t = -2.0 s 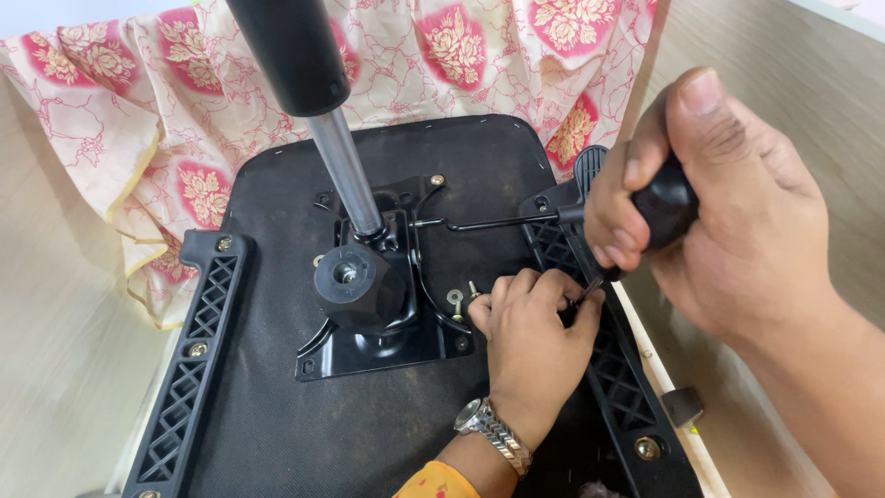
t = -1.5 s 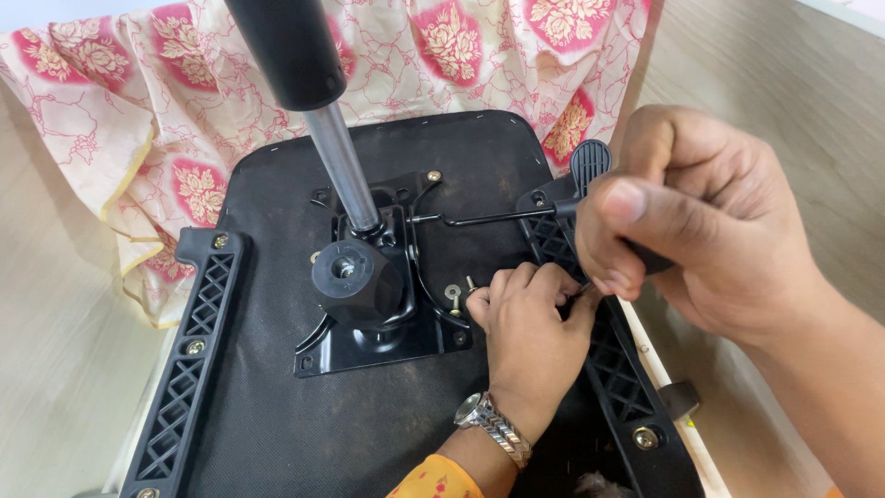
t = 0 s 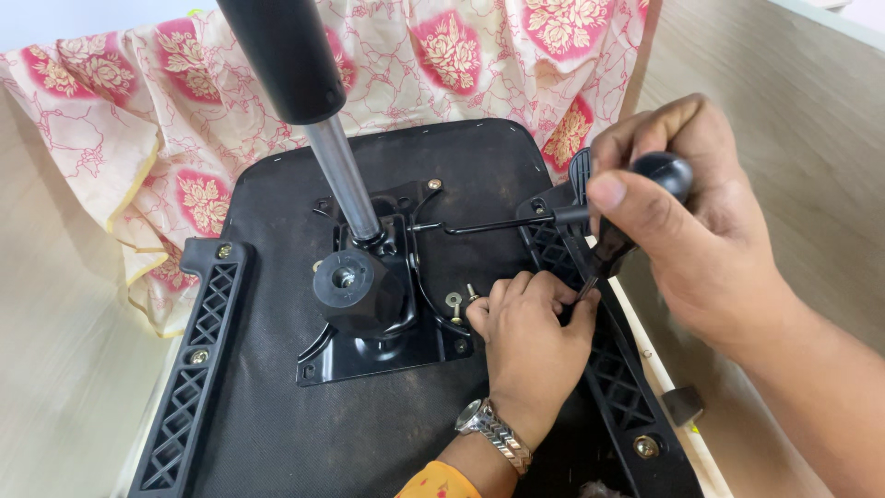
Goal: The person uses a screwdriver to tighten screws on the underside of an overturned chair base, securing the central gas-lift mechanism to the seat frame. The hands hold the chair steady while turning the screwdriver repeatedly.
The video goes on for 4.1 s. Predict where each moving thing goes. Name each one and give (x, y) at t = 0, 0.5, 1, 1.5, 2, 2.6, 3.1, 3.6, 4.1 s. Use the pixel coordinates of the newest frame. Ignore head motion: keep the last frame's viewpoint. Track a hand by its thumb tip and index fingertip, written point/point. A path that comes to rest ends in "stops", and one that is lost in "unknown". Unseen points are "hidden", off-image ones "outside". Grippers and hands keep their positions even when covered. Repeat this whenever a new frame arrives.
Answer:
black-handled screwdriver: (622, 232) (617, 241) (644, 232) (603, 235) (645, 250) (625, 234) (623, 230) (660, 225) (661, 232)
right hand: (608, 183)/(640, 157) (632, 215)/(612, 204) (679, 204)/(645, 199) (628, 186)/(583, 204) (667, 232)/(645, 263) (644, 192)/(627, 182) (657, 160)/(627, 188) (713, 183)/(672, 208) (714, 201)/(684, 201)

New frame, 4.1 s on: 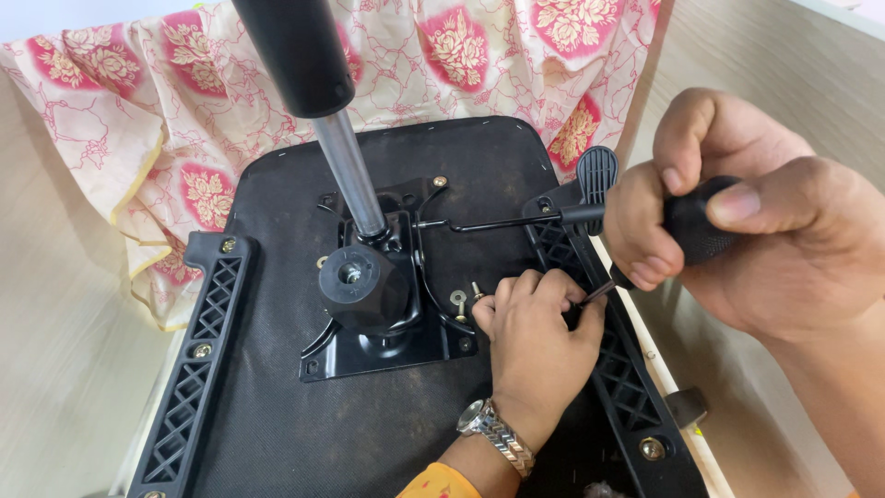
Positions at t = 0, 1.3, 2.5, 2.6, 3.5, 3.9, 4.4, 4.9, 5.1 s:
black-handled screwdriver: (680, 232) (687, 269) (690, 271) (692, 269) (659, 252) (672, 253) (679, 225) (627, 214) (637, 230)
right hand: (737, 201)/(704, 202) (735, 248)/(690, 264) (722, 250)/(698, 260) (727, 249)/(698, 257) (667, 204)/(650, 249) (700, 234)/(674, 225) (748, 172)/(731, 180) (682, 148)/(635, 157) (673, 158)/(631, 195)

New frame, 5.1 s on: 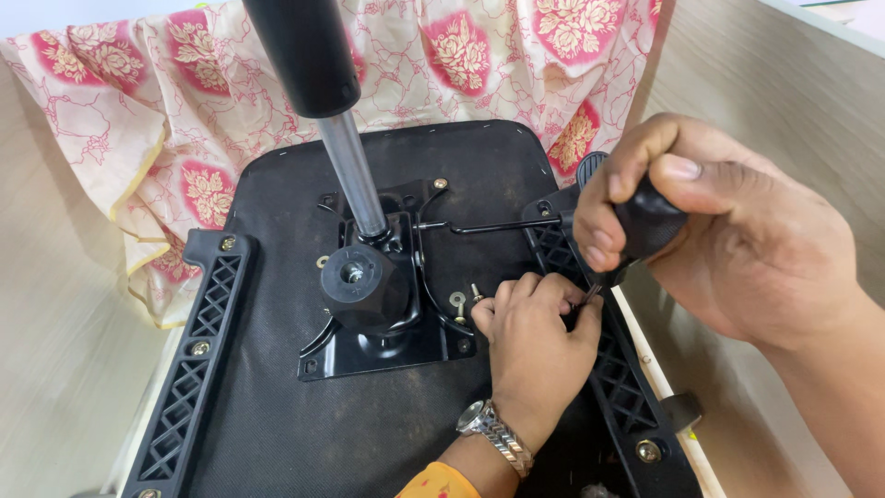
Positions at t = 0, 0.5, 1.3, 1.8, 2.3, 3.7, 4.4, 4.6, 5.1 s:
black-handled screwdriver: (639, 232) (680, 238) (666, 233) (640, 235) (655, 267) (641, 222) (655, 222) (616, 220) (638, 216)
right hand: (675, 163)/(633, 198) (731, 183)/(685, 214) (681, 140)/(662, 216) (696, 193)/(639, 198) (698, 221)/(642, 244) (680, 133)/(669, 139) (675, 152)/(691, 131) (663, 163)/(645, 151) (663, 150)/(650, 125)

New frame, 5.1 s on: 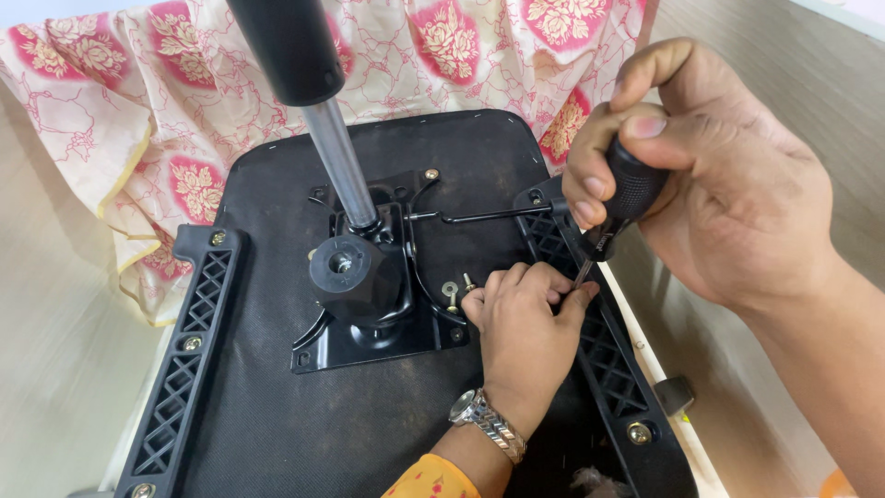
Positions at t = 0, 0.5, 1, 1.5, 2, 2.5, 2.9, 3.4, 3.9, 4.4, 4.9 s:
black-handled screwdriver: (622, 198) (637, 197) (664, 217) (646, 179) (616, 178) (527, 215) (497, 242) (530, 227) (545, 220) (552, 221) (634, 183)
left hand: (595, 291)/(569, 298) (594, 291)/(567, 296) (593, 291)/(567, 298) (574, 280)/(563, 274) (528, 314)/(532, 305) (474, 333)/(441, 310) (461, 339)/(450, 333) (473, 317)/(449, 296) (490, 298)/(469, 301) (460, 286)/(467, 273) (474, 292)/(476, 276)
right hand: (646, 131)/(632, 106) (668, 136)/(648, 131) (705, 158)/(678, 173) (661, 176)/(683, 105) (671, 116)/(652, 118) (551, 154)/(520, 161) (492, 199)/(496, 175) (531, 168)/(530, 158) (538, 187)/(568, 144) (533, 199)/(573, 160) (654, 115)/(627, 135)

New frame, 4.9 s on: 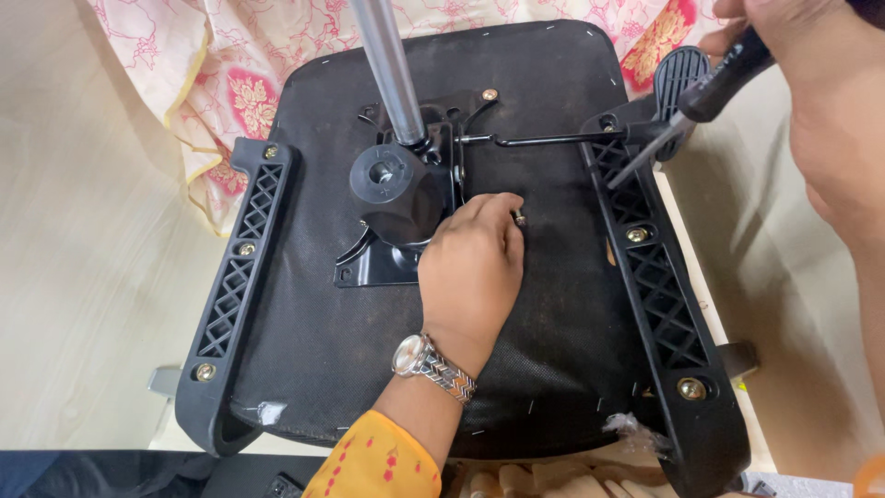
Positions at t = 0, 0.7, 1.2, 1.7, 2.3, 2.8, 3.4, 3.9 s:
black-handled screwdriver: (719, 86) (784, 106) (756, 102) (761, 98) (770, 99) (769, 97) (753, 113) (752, 114)
left hand: (510, 221)/(514, 204) (645, 236)/(639, 217) (648, 235)/(639, 217) (648, 239)/(640, 219) (649, 237)/(637, 221) stops
right hand: outside/(719, 22) (809, 29)/outside (731, 73)/(797, 5) (730, 82)/outside (732, 100)/(800, 11) (713, 96)/(771, 26) (725, 98)/(751, 53) (722, 98)/(749, 51)

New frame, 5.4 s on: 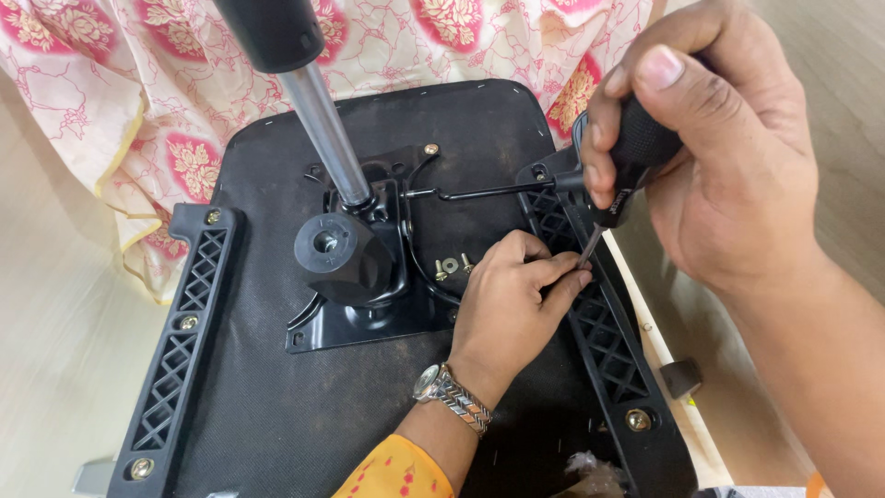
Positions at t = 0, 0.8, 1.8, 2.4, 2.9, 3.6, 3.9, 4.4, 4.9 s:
black-handled screwdriver: (631, 166) (641, 153) (629, 169) (635, 144) (644, 156) (586, 169) (604, 172) (611, 180) (592, 200)
right hand: (664, 74)/(648, 107) (685, 68)/(653, 91) (675, 79)/(647, 113) (697, 45)/(666, 90) (685, 57)/(663, 118) (628, 70)/(565, 123) (638, 67)/(586, 150) (624, 76)/(644, 123) (594, 104)/(577, 153)

